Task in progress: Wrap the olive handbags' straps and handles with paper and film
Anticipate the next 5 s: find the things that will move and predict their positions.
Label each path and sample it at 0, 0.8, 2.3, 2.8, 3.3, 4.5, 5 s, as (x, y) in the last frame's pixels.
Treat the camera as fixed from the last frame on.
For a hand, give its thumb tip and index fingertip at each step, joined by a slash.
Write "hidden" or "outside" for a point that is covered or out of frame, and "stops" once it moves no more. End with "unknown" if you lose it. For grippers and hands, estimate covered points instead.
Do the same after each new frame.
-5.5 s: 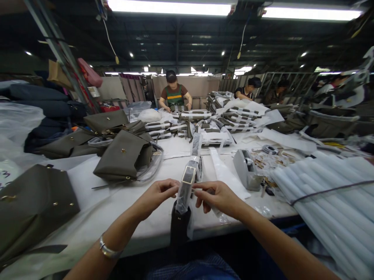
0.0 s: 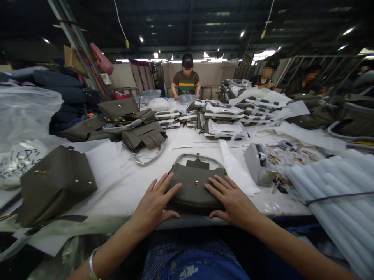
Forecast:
olive handbag with gold clasp: (196, 186) (191, 185) hidden hidden (187, 180) (188, 184) (193, 186)
olive handbag with gold clasp: (56, 183) (56, 183) (58, 164) (142, 125) (161, 132) stops
white paper sheet: hidden hidden hidden (85, 174) (89, 170) (185, 179) (191, 183)
left hand: (176, 214)/(180, 186) (180, 202)/(193, 194) unknown
right hand: (211, 213)/(205, 186) (216, 201)/(199, 189) (77, 158)/(73, 160) (136, 135)/(131, 132) (115, 164)/(123, 157) (195, 197)/(196, 198) (197, 202)/(187, 186)

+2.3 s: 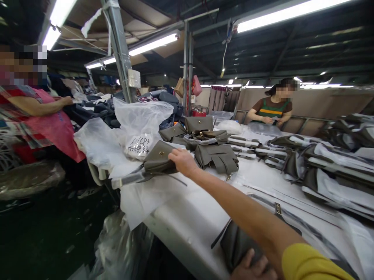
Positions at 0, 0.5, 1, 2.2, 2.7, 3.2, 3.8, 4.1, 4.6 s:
olive handbag with gold clasp: hidden hidden (270, 251) (282, 267) (288, 276) outside stops
olive handbag with gold clasp: (161, 158) (223, 146) (240, 161) stops
white paper sheet: hidden (171, 173) (170, 169) (312, 275) outside outside outside stops
right hand: (174, 160)/(170, 160) (222, 158)/(217, 152) (187, 173)/(193, 169) outside outside/(283, 270) outside/(282, 268) outside/(296, 279) outside outside

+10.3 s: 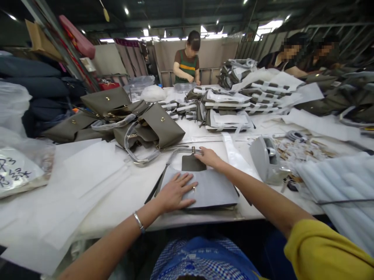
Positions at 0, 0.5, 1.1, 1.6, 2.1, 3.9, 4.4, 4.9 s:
olive handbag with gold clasp: (196, 187) (193, 189) (193, 179) (195, 181) (197, 184) (189, 181) (189, 181) (192, 185)
white paper sheet: (199, 190) (196, 193) (184, 184) stops
left hand: (195, 203)/(198, 184) (195, 202)/(197, 184) (192, 204)/(191, 189) unknown
right hand: (196, 155)/(198, 149) (200, 179)/(190, 179) unknown

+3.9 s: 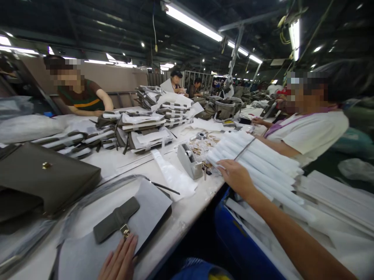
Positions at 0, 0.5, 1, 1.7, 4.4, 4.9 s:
olive handbag with gold clasp: (117, 233) (117, 233) (123, 235) (123, 233) (122, 237) (122, 239)
white foam rod: hidden hidden (215, 223) (140, 249) hidden hidden
right hand: (219, 167)/(216, 165) (272, 188)/(273, 183) (253, 222)/(242, 215) (154, 238)/(146, 237) unknown

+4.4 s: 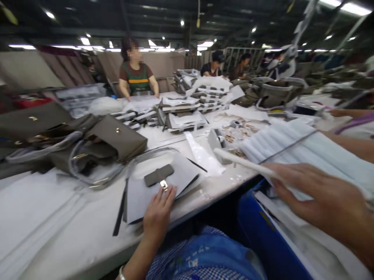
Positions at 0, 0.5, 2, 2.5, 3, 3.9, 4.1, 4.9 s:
olive handbag with gold clasp: (162, 187) (162, 189) (162, 189) (162, 189) (162, 190) (158, 189) (157, 186) (149, 186)
white paper sheet: (162, 191) (162, 191) (162, 191) (162, 191) (164, 192) (160, 191) (158, 188) (148, 188)
flat white foam strip: hidden (160, 187) (163, 188) (163, 190) (163, 187) (158, 185) (156, 185) (146, 184)
clear plastic film strip: hidden hidden hidden (207, 155) (199, 184) (186, 192) (189, 194) (203, 195)
left hand: (167, 202)/(175, 188) (171, 201)/(174, 191) (162, 203)/(170, 186) (164, 202)/(173, 187) (162, 204)/(172, 187) (167, 202)/(169, 186) (165, 200)/(167, 185) (155, 199)/(156, 183)

